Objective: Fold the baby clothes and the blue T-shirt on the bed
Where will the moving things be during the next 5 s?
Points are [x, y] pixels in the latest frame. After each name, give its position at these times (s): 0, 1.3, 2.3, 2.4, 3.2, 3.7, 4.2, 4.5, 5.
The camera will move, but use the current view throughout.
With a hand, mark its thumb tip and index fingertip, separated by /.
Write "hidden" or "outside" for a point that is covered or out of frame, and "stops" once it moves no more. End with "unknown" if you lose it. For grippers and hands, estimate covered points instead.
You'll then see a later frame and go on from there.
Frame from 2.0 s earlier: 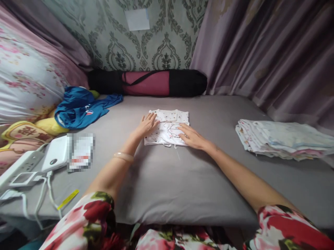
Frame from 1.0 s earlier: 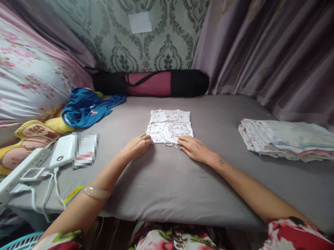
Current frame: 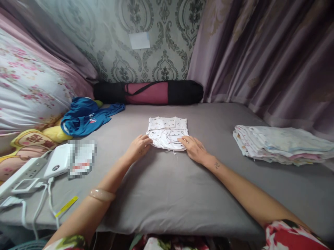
white patterned baby shirt: [168, 133] [170, 145] [172, 139] stops
left hand: [149, 144]/[153, 143] [149, 156]/[156, 152] [153, 132]/[156, 130] [153, 131]/[155, 130] [149, 130]/[149, 130] [167, 137]/[166, 133] [165, 139]/[160, 132] [161, 140]/[157, 133] [161, 140]/[158, 134]
right hand: [189, 146]/[177, 140] [197, 157]/[181, 153] [188, 132]/[182, 129] [187, 131]/[184, 129] [190, 130]/[189, 131] [168, 139]/[166, 133] [173, 140]/[173, 132] [180, 140]/[183, 132] [179, 138]/[180, 131]

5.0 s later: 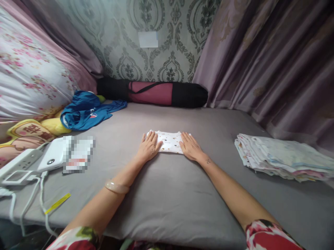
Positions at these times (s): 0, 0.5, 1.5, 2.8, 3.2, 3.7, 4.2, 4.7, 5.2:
left hand: [162, 142]/[159, 135] [160, 141]/[158, 135] [165, 138]/[164, 133] [165, 141]/[162, 134] [160, 140]/[156, 133] [157, 140]/[153, 133] [178, 143]/[175, 134] [176, 141]/[173, 134] [165, 138]/[162, 132]
right hand: [180, 142]/[181, 134] [180, 142]/[181, 135] [166, 142]/[165, 134] unknown

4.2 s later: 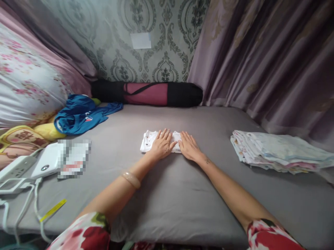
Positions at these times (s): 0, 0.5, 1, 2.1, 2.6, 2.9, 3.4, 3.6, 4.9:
white patterned baby shirt: [166, 142] [166, 142] [166, 142] [167, 142] [168, 140] [169, 135] [169, 139] [168, 144] [169, 143]
left hand: [174, 143]/[171, 134] [172, 141]/[170, 134] [162, 139]/[159, 132] [151, 137]/[149, 135] [154, 132]/[155, 128] [152, 127]/[155, 123] [147, 141]/[154, 141] [145, 153]/[154, 153] [161, 144]/[161, 137]
right hand: [180, 141]/[181, 134] [178, 142]/[179, 134] [170, 141]/[171, 133] [181, 138]/[180, 135] [185, 138]/[182, 133] [190, 133]/[185, 133] [192, 141]/[185, 142] [191, 152]/[184, 152] [175, 139]/[177, 133]

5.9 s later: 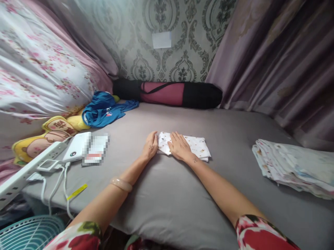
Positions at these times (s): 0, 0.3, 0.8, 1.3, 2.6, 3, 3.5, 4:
left hand: [156, 136]/[159, 132] [155, 136]/[158, 133] [156, 136]/[158, 132] [154, 133]/[157, 133] [170, 147]/[172, 139] [169, 146]/[170, 138] [167, 144]/[167, 137] [167, 145]/[166, 137]
right hand: [168, 142]/[171, 134] [168, 142]/[171, 134] [161, 140]/[165, 133] [155, 141]/[158, 133] [181, 145]/[183, 136] [190, 144]/[192, 137] [193, 143]/[198, 137] [195, 145]/[198, 138]

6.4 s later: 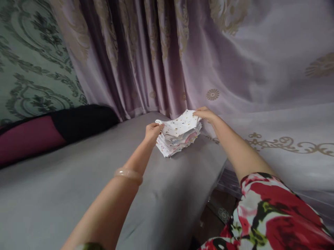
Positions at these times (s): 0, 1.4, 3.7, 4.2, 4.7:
left hand: [165, 124]/[162, 128] [169, 138]/[168, 138] unknown
right hand: [194, 115]/[193, 116] [182, 121]/[184, 121] [65, 203]/[66, 207] [65, 204]/[65, 208] [68, 202]/[68, 206]

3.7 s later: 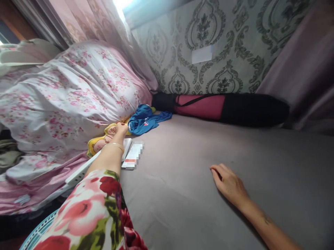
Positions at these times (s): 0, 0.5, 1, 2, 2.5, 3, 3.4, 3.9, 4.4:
blue Pepsi T-shirt: [145, 119] hidden hidden [264, 195] [244, 188] [251, 188] [252, 187] stops
right hand: [214, 170]/[209, 170] [213, 170]/[209, 171] [214, 170]/[210, 171] [271, 154]/[238, 151] [267, 157]/[259, 151] outside/[332, 206] [276, 164]/[264, 159] [301, 157]/[294, 161] [304, 159]/[299, 163]

